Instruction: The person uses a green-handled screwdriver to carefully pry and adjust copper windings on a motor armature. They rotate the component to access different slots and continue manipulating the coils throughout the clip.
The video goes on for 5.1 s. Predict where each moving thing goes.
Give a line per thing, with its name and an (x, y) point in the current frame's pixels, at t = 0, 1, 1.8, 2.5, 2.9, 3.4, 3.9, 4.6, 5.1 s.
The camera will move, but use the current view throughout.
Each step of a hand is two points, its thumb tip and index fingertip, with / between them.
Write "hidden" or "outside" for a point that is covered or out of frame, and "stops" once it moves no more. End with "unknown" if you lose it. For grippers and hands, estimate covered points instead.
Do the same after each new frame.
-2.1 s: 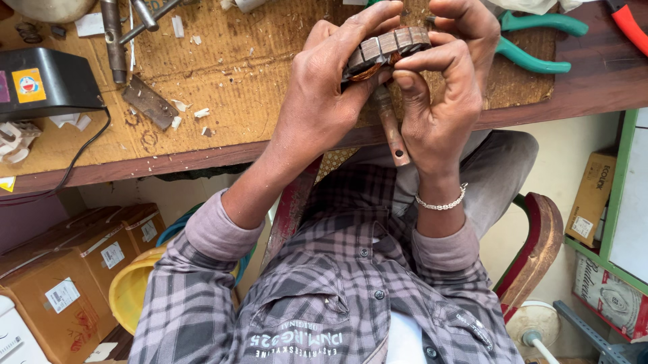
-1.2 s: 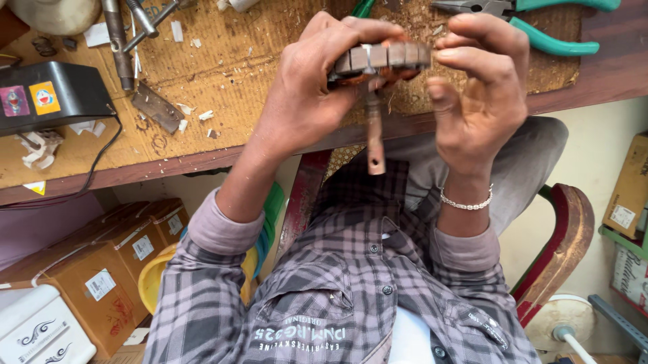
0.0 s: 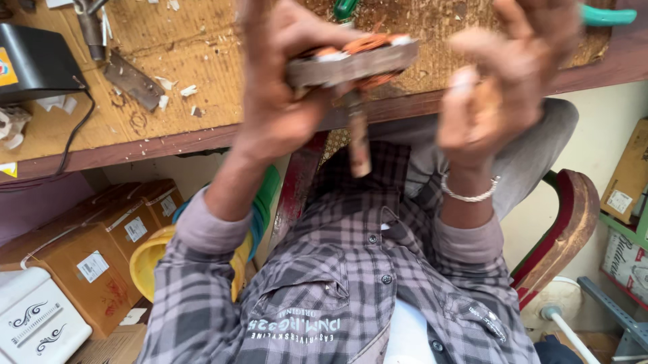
motor armature with copper windings and shaft: (351, 69) hidden (286, 98) (347, 60) (356, 45) (355, 50) (365, 64) (378, 83) (376, 75)
right hand: (459, 63)/(462, 29) (623, 1)/outside (386, 4)/(383, 7) (421, 72)/(429, 55) (375, 76)/(416, 10) (390, 92)/(417, 53) (402, 75)/(400, 43) (406, 41)/(422, 29) (402, 137)/(422, 96)

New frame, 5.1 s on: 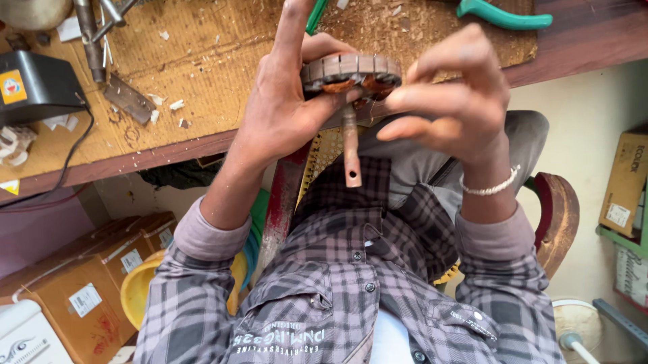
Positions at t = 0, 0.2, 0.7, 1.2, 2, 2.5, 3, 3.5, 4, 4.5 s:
motor armature with copper windings and shaft: (351, 81) (347, 76) (348, 72) (360, 77) (324, 85) (311, 79) (316, 80) (317, 93) (321, 92) (324, 96)
left hand: (352, 92)/outside (353, 86)/outside (361, 81)/outside (368, 86)/(351, 25) (325, 94)/(293, 21) (314, 86)/(248, 1) (313, 94)/(261, 10) (314, 95)/(269, 25) (312, 101)/(298, 53) (313, 98)/(307, 60)
right hand: (379, 138)/(395, 98) (375, 100)/(376, 92) (375, 92)/(383, 92) (380, 93)/(407, 89) (375, 111)/(387, 84) (343, 69)/(347, 49) (357, 73)/(367, 43) (352, 79)/(351, 59) (353, 72)/(346, 52) (350, 73)/(348, 59)

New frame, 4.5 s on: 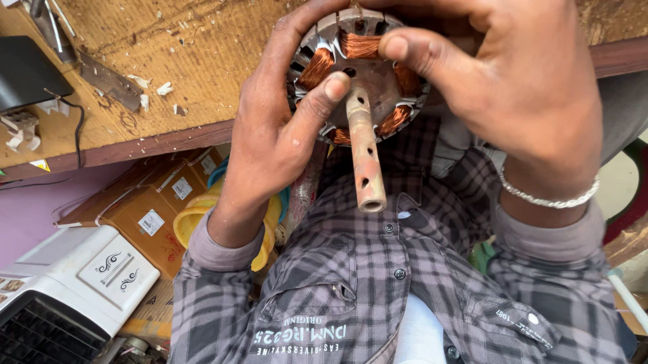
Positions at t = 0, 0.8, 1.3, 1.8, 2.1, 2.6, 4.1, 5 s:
motor armature with copper windings and shaft: (357, 79) (370, 87) (381, 75) (372, 60) (366, 59) (374, 60) (366, 70) (333, 45)
left hand: (341, 83)/(329, 19) (356, 90)/(336, 18) (366, 61)/(360, 3) (348, 61)/outside (345, 55)/outside (355, 52)/outside (347, 85)/outside (334, 57)/outside
right hand: (401, 39)/(399, 10) (430, 27)/outside (397, 92)/outside (395, 62)/outside (410, 59)/(427, 20) (419, 52)/(435, 15) unknown

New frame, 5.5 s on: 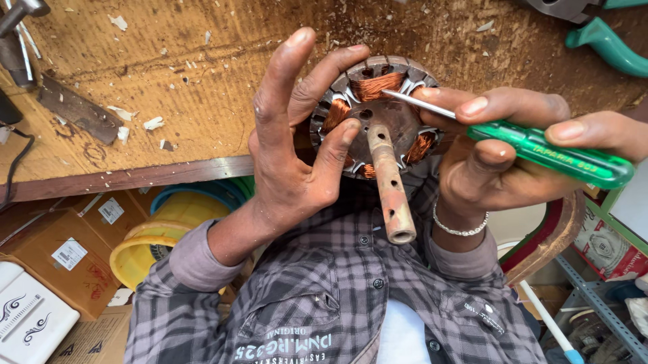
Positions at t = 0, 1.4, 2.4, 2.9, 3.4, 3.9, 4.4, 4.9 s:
green-handled screwdriver: (511, 138) (604, 117) (469, 69) (476, 117) (470, 144) (546, 114) (569, 185) (524, 147)
left hand: (356, 122)/(301, 51) (353, 115)/(283, 48) (354, 111)/(279, 59) (354, 111)/(283, 64) (358, 115)/(291, 64) (359, 113)/(291, 75) (355, 109)/(284, 51) (344, 114)/(282, 58)
right hand: (504, 139)/(521, 98) (489, 58)/(516, 9) (420, 68)/(422, 62) (426, 113)/(437, 93) (412, 134)/(431, 110) (458, 140)/(473, 101) (523, 185)/(525, 132) (472, 161)/(489, 109)

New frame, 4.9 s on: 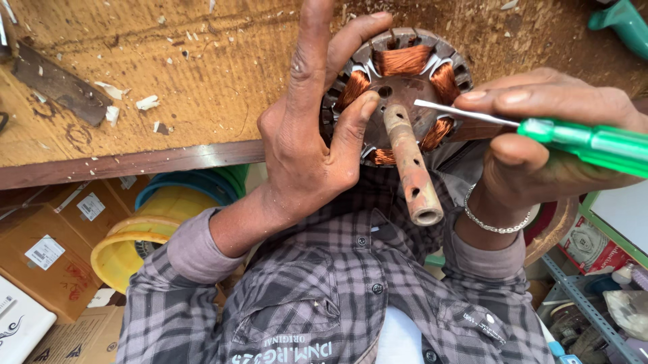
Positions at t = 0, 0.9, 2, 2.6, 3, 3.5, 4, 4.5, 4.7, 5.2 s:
motor armature with copper windings and shaft: (395, 103) (403, 104) (399, 98) (403, 88) (402, 93) (403, 93) (401, 96) stops
green-handled screwdriver: (557, 134) (564, 94) (597, 116) (554, 97) (553, 108) (548, 110) (552, 109) (628, 92) (500, 95) (500, 97)
left hand: (361, 98)/(313, 25) (365, 98)/(330, 16) (373, 97)/(340, 15) (371, 102)/(345, 6) (378, 96)/(350, 10) (379, 95)/outside (377, 93)/(357, 3) (375, 97)/(358, 17) (371, 99)/(356, 17) (370, 101)/(347, 19)
right hand: (499, 149)/(514, 97) (504, 85)/(520, 61) (494, 85)/(543, 68) (473, 75)/(523, 68) (477, 84)/(517, 76) (463, 93)/(512, 80) (479, 94)/(520, 77) (551, 62)/(561, 50) (483, 73)/(498, 50) (473, 97)/(488, 75)

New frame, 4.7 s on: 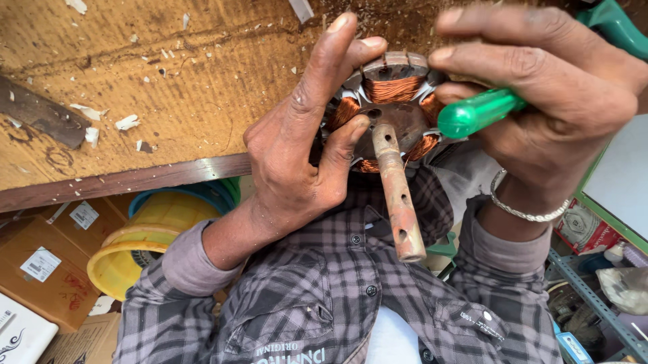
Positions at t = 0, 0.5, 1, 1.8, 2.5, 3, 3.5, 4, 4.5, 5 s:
motor armature with copper windings and shaft: (385, 115) (382, 116) (384, 117) (386, 115) (390, 115) (391, 117) (391, 124) (395, 124) stops
green-handled screwdriver: (486, 109) (487, 113) (450, 116) (452, 107) (496, 145) (529, 175) (508, 167) (499, 175) (544, 134) (520, 162)
left hand: (355, 118)/(332, 47) (354, 119)/(322, 51) (351, 128)/(321, 56) (353, 126)/(319, 55) (354, 125)/(316, 54) (351, 125)/(318, 63) (355, 127)/(321, 71) (356, 124)/(324, 65) (357, 127)/(331, 65) (360, 124)/(334, 66)
right hand: (468, 86)/(483, 62) (459, 114)/(473, 90) (458, 128)/(469, 104) (461, 130)/(465, 107) outside/(623, 128) (501, 193)/(534, 155) (474, 168)/(518, 162) (466, 172)/(506, 172) (524, 150)/(528, 137) (478, 174)/(509, 157)

